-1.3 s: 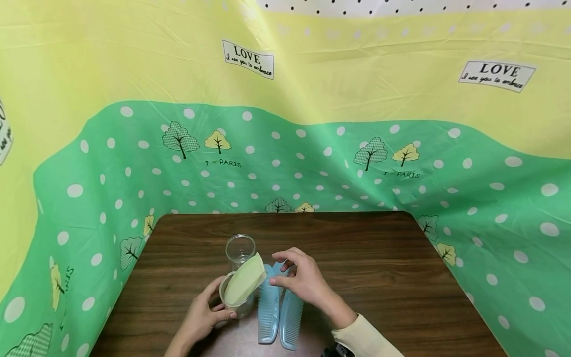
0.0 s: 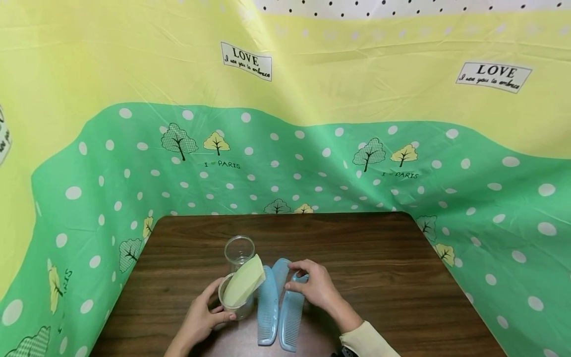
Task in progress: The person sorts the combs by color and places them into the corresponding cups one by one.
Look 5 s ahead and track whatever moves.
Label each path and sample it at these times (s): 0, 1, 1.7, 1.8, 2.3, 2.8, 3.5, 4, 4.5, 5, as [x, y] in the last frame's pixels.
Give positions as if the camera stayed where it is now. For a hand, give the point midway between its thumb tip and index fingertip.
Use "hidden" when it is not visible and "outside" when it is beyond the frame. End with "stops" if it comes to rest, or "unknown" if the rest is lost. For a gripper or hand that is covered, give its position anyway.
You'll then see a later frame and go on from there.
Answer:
blue comb: [291, 315] [291, 315] [292, 313] [292, 312] [291, 312] [291, 311] [294, 308] [297, 304] [299, 298] [300, 293]
right hand: [295, 277] [300, 286] [302, 287] [303, 287] [303, 287] [305, 285] [311, 278] [316, 271] [319, 265] [320, 260]

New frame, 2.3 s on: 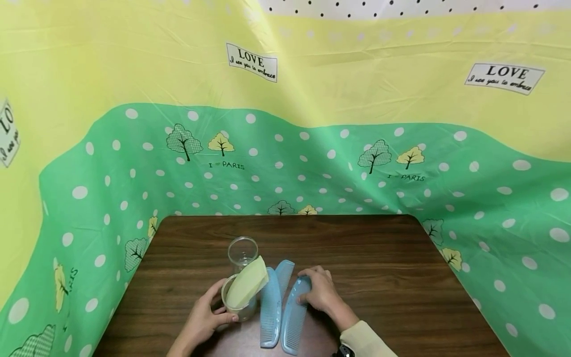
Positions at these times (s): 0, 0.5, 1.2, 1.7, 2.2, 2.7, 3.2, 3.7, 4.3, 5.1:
blue comb: [294, 315] [294, 314] [298, 311] [300, 306] [302, 301] [304, 295] [303, 284] [297, 268] [291, 252] [279, 236]
right hand: [307, 290] [309, 287] [314, 280] [319, 273] [323, 267] [324, 263] [326, 254] [326, 243] [324, 234] [309, 221]

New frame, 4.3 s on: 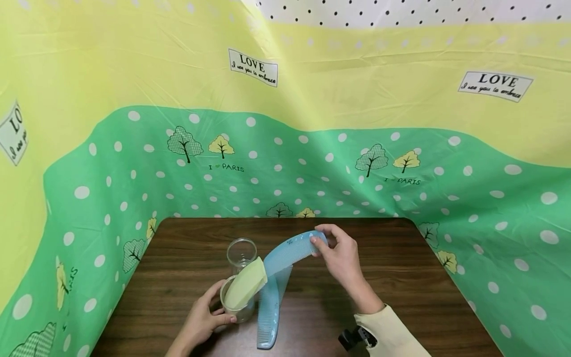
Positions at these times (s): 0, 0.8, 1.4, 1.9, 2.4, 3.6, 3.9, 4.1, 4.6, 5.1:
blue comb: [290, 252] [278, 237] [269, 235] [262, 239] [257, 243] [250, 250] stops
right hand: [322, 235] [307, 222] [295, 221] [285, 223] [278, 226] [268, 233] [268, 232] [268, 233] [270, 236] [274, 243]

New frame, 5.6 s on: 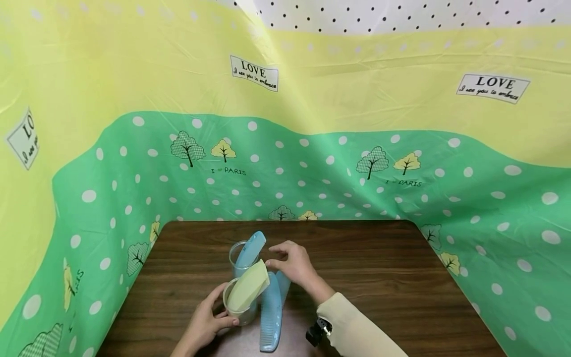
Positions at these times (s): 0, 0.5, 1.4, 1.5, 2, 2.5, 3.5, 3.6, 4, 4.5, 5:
blue comb: [271, 313] [271, 313] [271, 312] [271, 312] [271, 313] [272, 312] [278, 306] [280, 306] [283, 304] [286, 302] [286, 293]
right hand: [276, 257] [275, 267] [275, 276] [275, 277] [275, 281] [276, 282] [287, 273] [289, 271] [295, 267] [297, 266] [301, 259]

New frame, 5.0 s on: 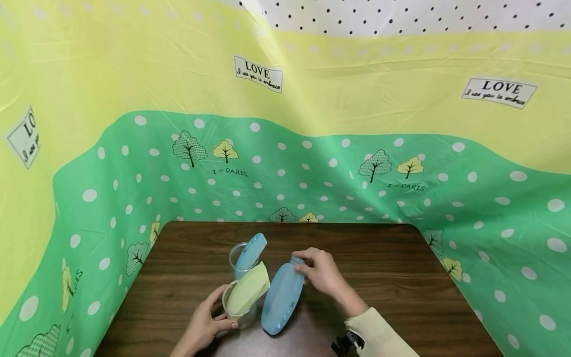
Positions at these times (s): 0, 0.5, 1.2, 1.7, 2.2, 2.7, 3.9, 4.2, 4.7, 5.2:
blue comb: [287, 297] [290, 274] [288, 255] [282, 247] [272, 244] [265, 244] [253, 250] stops
right hand: [302, 262] [311, 245] [315, 233] [311, 227] [301, 227] [287, 226] [270, 229] [269, 231] [268, 234] [272, 235]

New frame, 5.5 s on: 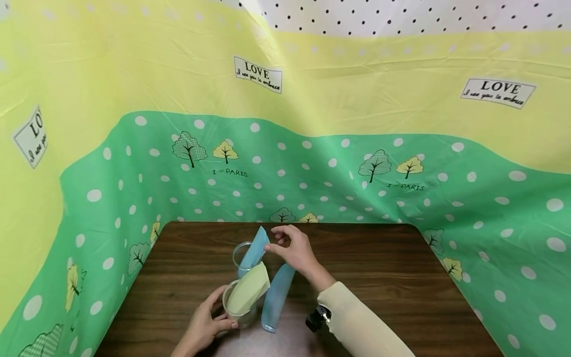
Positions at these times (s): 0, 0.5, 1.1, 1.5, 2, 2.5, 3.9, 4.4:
right hand: [276, 240] [283, 250] [290, 262] [294, 266] [295, 273] [296, 272] [303, 274] [307, 271]

